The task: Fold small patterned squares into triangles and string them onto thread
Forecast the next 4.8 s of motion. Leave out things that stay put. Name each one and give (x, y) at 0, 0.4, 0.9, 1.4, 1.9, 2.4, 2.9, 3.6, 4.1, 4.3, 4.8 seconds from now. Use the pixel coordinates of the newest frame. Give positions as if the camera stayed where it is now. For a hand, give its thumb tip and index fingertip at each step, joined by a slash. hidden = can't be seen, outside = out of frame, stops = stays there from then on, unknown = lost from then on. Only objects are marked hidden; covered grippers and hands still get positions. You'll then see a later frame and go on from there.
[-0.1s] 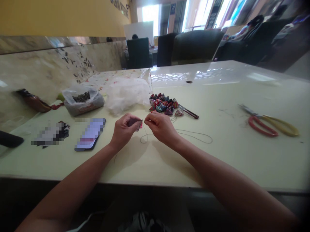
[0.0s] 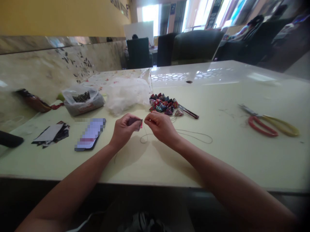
left hand: (143, 122)/(140, 122) (141, 120)/(140, 120) (141, 120)/(139, 120) (142, 122)/(140, 122) (141, 122)/(140, 122) (142, 123)/(141, 124) (143, 122)/(140, 123) (139, 121)/(136, 123) (142, 125)/(139, 125) (142, 126)/(141, 126) (141, 128)/(141, 128)
right hand: (146, 121)/(146, 126) (146, 120)/(145, 124) (145, 120)/(145, 124) (144, 121)/(144, 124) (145, 121)/(144, 124) (144, 122)/(144, 125) (144, 121)/(146, 123) (150, 114)/(150, 117) (145, 120)/(143, 125) (143, 121)/(142, 125) (142, 122)/(141, 127)

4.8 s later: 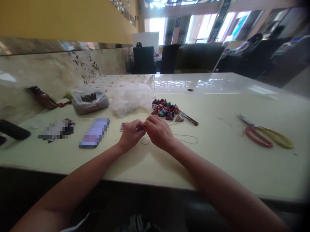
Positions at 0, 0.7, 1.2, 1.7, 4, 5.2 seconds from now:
small folded patterned fabric square: (140, 128) (144, 129) (131, 119) (130, 117) (127, 115) (132, 119)
needle with long dark thread: (145, 128) (148, 131) (197, 107) (241, 104) hidden (167, 109)
left hand: (143, 130)/(144, 130) (148, 132)/(145, 133) (135, 119)/(134, 120) (134, 116)/(132, 117) (131, 114)/(129, 115) (136, 118)/(133, 118)
right hand: (146, 125)/(144, 129) (149, 124)/(148, 131) (213, 89)/(220, 101) (257, 86)/(256, 94) unknown

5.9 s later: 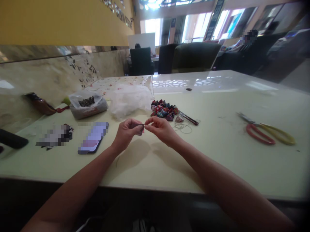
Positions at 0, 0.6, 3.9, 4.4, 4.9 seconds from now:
right hand: (144, 126)/(146, 128) (147, 130)/(150, 133) unknown

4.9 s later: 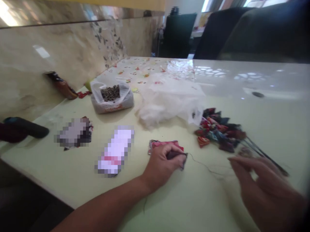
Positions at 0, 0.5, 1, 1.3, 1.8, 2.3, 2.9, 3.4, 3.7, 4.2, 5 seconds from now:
small folded patterned fabric square: (179, 158) (186, 166) (192, 174) (191, 175) (188, 172) (184, 165) (192, 175) (192, 174) (191, 173) (192, 175) (195, 175)
needle with long dark thread: hidden (211, 171) (210, 175) (207, 184) (220, 175) (236, 161) (210, 177) (208, 173) stops
left hand: (188, 158)/(183, 157) (197, 166)/(189, 164) (206, 176)/(194, 172) (206, 178)/(195, 173) (203, 173)/(191, 168) (198, 166)/(187, 160) (203, 175)/(194, 170) (201, 172)/(194, 167) (200, 171)/(192, 167) (201, 173)/(193, 169) (204, 175)/(194, 169)

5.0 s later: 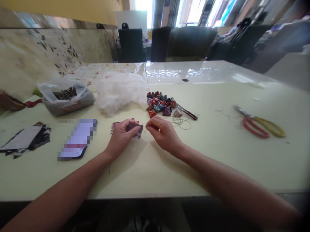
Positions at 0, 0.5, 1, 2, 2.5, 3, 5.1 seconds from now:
small folded patterned fabric square: (139, 130) (138, 131) (139, 132) (135, 130) (111, 113) (112, 113) (116, 115)
needle with long dark thread: (145, 126) (145, 126) (144, 127) (141, 130) (248, 106) hidden (186, 91)
left hand: (142, 127)/(139, 128) (142, 126)/(141, 128) (142, 127)/(141, 129) (142, 132)/(140, 134) (114, 111)/(114, 112) (115, 110)/(115, 111) (120, 112)/(119, 113)
right hand: (149, 126)/(149, 132) (148, 126)/(147, 130) (146, 127)/(146, 129) (146, 129)/(144, 136) (276, 89)/(286, 100) unknown

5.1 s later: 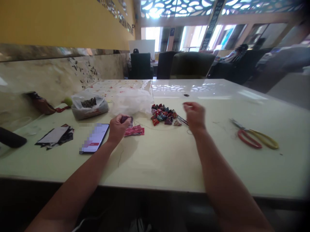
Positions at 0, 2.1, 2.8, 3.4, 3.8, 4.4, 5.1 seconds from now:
small folded patterned fabric square: (127, 121) (131, 123) (142, 129) stops
needle with long dark thread: (183, 105) (193, 107) (150, 119) (147, 126) stops
left hand: (131, 119)/(130, 119) (136, 120)/(133, 120) (145, 126)/(143, 127) stops
right hand: (184, 106)/(186, 108) (186, 105)/(187, 109) (151, 119)/(151, 122) (148, 126)/(148, 129) stops

